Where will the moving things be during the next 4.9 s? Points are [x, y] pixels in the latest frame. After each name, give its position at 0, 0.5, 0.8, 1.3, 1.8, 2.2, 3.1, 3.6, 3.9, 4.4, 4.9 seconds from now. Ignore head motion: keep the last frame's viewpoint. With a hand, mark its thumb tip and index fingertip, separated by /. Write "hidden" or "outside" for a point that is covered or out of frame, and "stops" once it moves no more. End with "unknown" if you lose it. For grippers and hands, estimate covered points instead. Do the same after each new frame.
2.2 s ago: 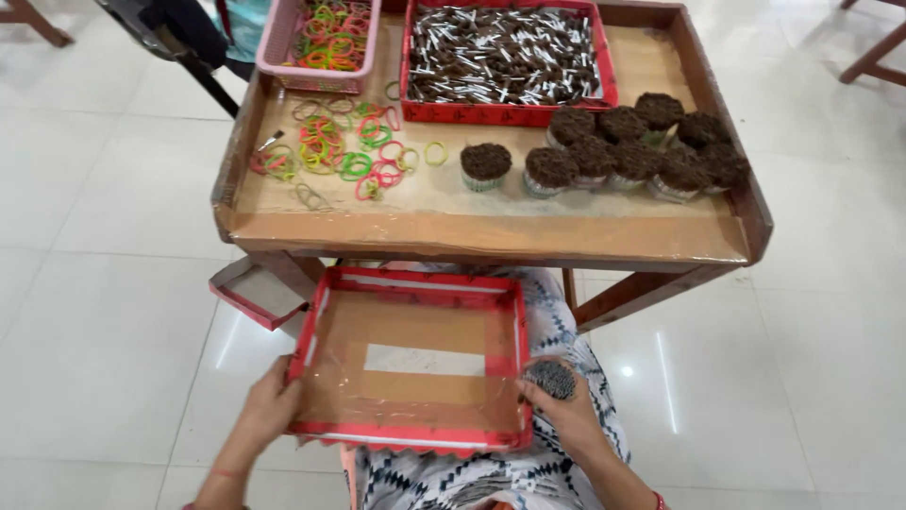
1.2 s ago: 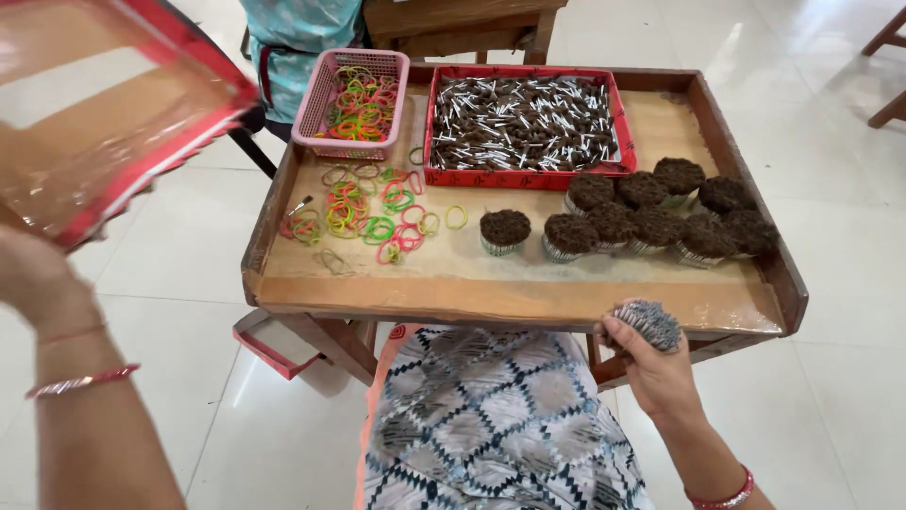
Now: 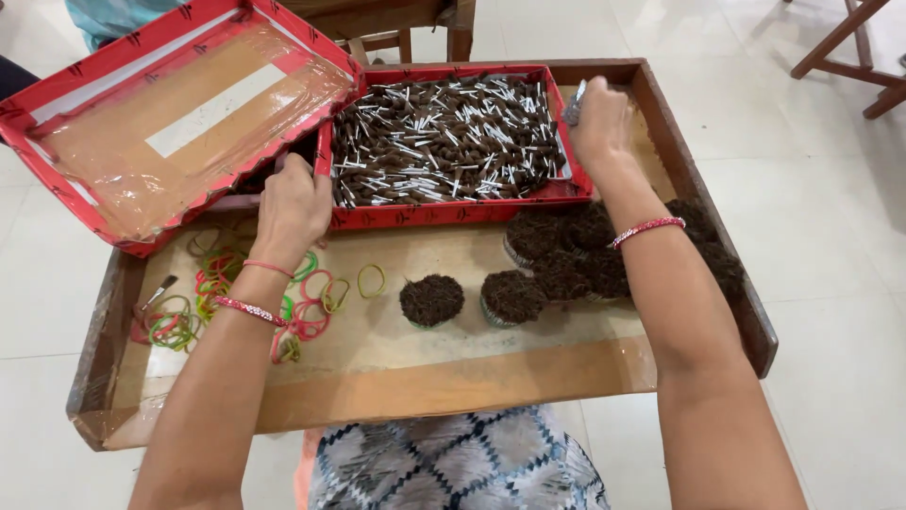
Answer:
red tray full of brush heads: [447, 144] [458, 137] [481, 146] [472, 362] outside outside stops
bundle of silver brush heads: [576, 105] [586, 84] [620, 82] [732, 300] outside outside outside outside outside outside outside
left hand: [322, 169]/[306, 178] [317, 169]/[310, 171] [338, 180]/[330, 178] [242, 427]/[240, 405] outside outside outside outside outside outside outside
right hand: [581, 116]/[592, 104] [570, 106]/[593, 86] [605, 108]/[627, 84] [686, 295]/[695, 282] outside/[588, 494] outside outside outside outside outside outside

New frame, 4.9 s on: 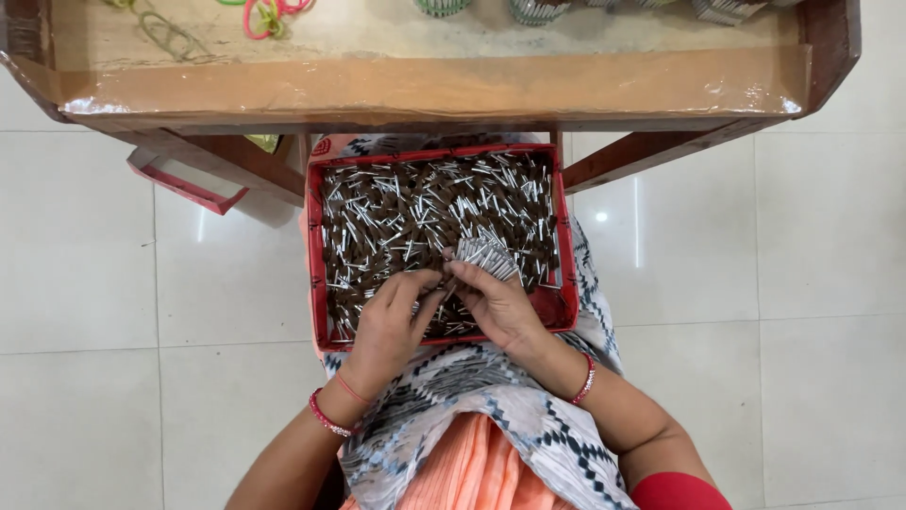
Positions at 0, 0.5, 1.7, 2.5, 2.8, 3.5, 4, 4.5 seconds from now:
bundle of silver brush heads: [484, 262] [494, 255] [500, 271] [511, 249] [526, 245] [492, 282] [481, 276] [482, 269]
left hand: [437, 296]/[432, 275] [448, 298]/[442, 274] [449, 291]/[463, 270] [487, 303]/[474, 252] [469, 280]/[462, 266] [482, 334]/[514, 285] [373, 219]/[389, 166] [391, 245]/[406, 224]
right hand: [462, 268]/[460, 251] [474, 260]/[470, 249] [489, 273]/[482, 268] [488, 251]/[478, 242] [507, 243]/[496, 236] [462, 307]/[456, 277] [463, 293]/[459, 271] [465, 276]/[461, 263]

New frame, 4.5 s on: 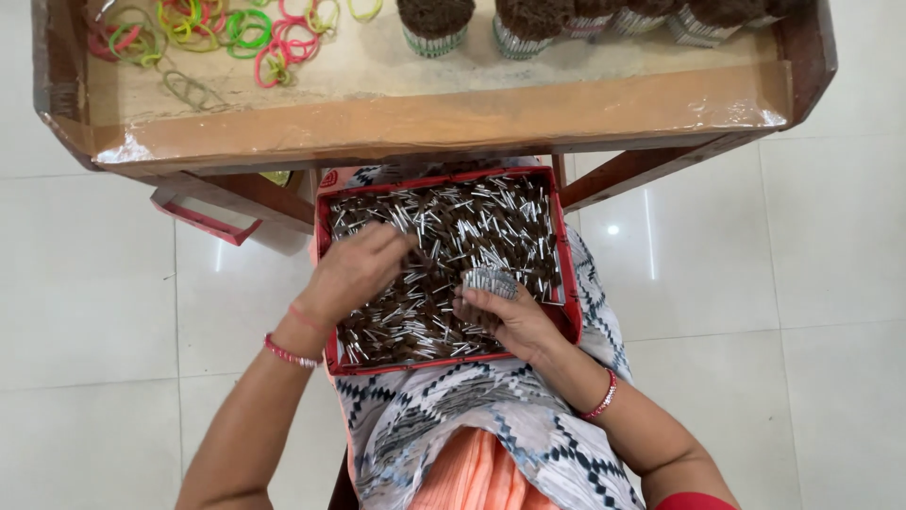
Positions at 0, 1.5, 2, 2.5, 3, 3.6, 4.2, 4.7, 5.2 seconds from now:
bundle of silver brush heads: [487, 286] [517, 254] [520, 262] [505, 281] [498, 297] [486, 298] [487, 281] [479, 275] [505, 306]
left hand: [398, 266]/[411, 245] [491, 289]/[475, 269] [484, 278]/[490, 259] [503, 320]/[528, 251] [497, 340]/[515, 283] [427, 289]/[439, 257] [388, 270]/[394, 256] [476, 329]/[471, 267] [486, 348]/[504, 289]
right hand: [471, 294]/[466, 280] [502, 256]/[494, 252] [500, 266]/[504, 245] [482, 292]/[479, 267] [474, 313]/[467, 288] [471, 324]/[464, 299] [471, 294]/[464, 285] [464, 293]/[459, 273] [478, 323]/[470, 296]

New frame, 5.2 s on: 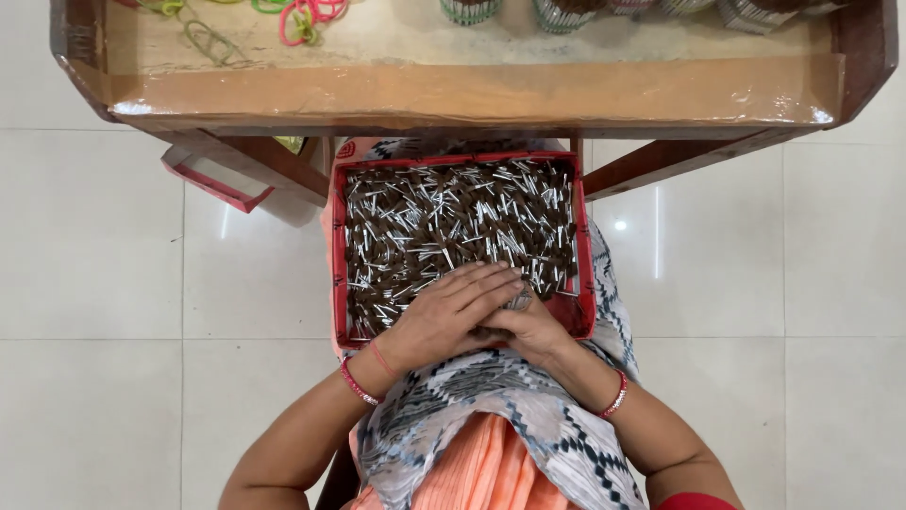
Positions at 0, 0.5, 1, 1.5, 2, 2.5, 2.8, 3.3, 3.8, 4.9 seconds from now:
bundle of silver brush heads: [512, 297] [523, 271] [497, 269] [495, 254] [517, 239] [508, 251] [501, 274] [508, 296] [509, 272] [495, 257]
left hand: [492, 339]/[515, 280] [398, 245]/[417, 226] [425, 278]/[440, 257] [481, 295]/[484, 232] [493, 295]/[472, 264] [488, 295]/[500, 227] [501, 311]/[525, 240] [494, 335]/[521, 279] [353, 254]/[373, 237] [453, 290]/[472, 269]
right hand: [484, 313]/[477, 285] [501, 284]/[502, 262] [482, 280]/[478, 270] [479, 270]/[473, 255] [503, 241]/[491, 234] [489, 266]/[489, 241] [477, 290]/[471, 265] [478, 308]/[474, 280] [488, 292]/[483, 260] [479, 272]/[471, 256]

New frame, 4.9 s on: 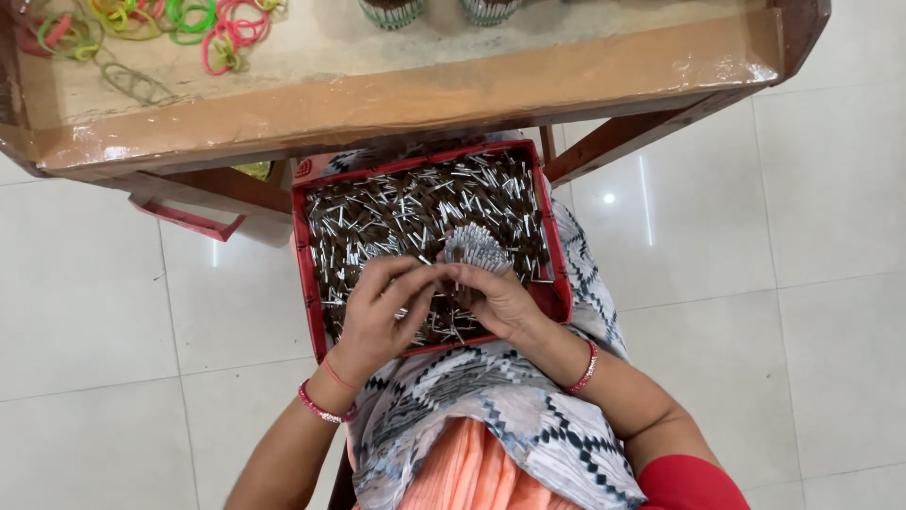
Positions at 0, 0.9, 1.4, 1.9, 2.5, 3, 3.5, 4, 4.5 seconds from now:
bundle of silver brush heads: [473, 254] [482, 240] [489, 236] [474, 250] [480, 256] [477, 261] [470, 272] [489, 281] [473, 275]
left hand: [429, 293]/[442, 269] [452, 289]/[456, 274] [445, 270]/[445, 259] [466, 296]/[455, 221] [481, 323]/[482, 234] [472, 304]/[482, 240] [468, 320]/[499, 257] [475, 322]/[496, 269] [343, 219]/[353, 197]
right hand: [459, 270]/[450, 255] [468, 248]/[453, 241] [473, 243]/[462, 238] [458, 270]/[451, 246] [453, 277]/[449, 248] [452, 280]/[446, 254] [448, 292]/[439, 268] [467, 306]/[458, 271] [456, 301]/[449, 272]

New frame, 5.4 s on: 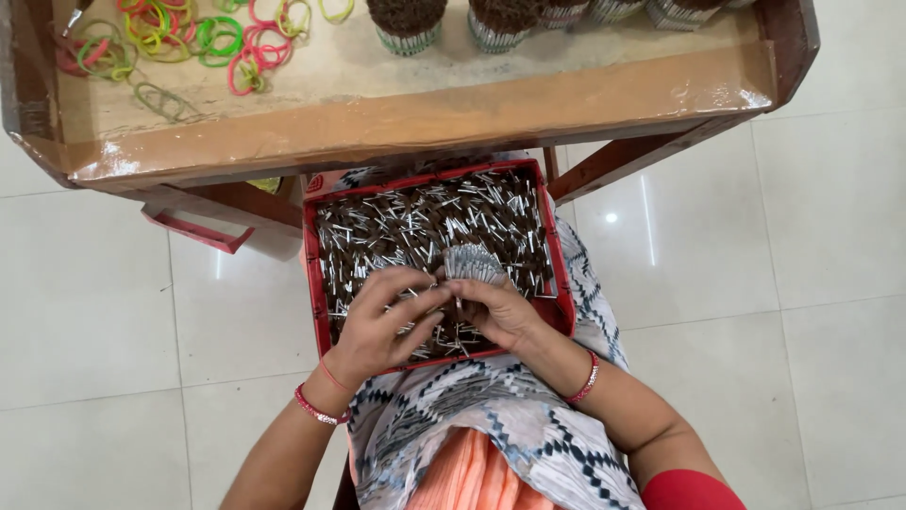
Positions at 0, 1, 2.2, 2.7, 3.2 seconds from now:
bundle of silver brush heads: [474, 269] [495, 253] [496, 271] [529, 239] [489, 286]
left hand: [441, 313]/[441, 280] [466, 292]/[465, 257] [487, 312]/[504, 250] [462, 282]/[456, 273] [477, 322]/[496, 257]
right hand: [458, 285]/[450, 274] [476, 266]/[474, 248] [469, 285]/[465, 257] [510, 251]/[499, 233] [460, 304]/[461, 260]

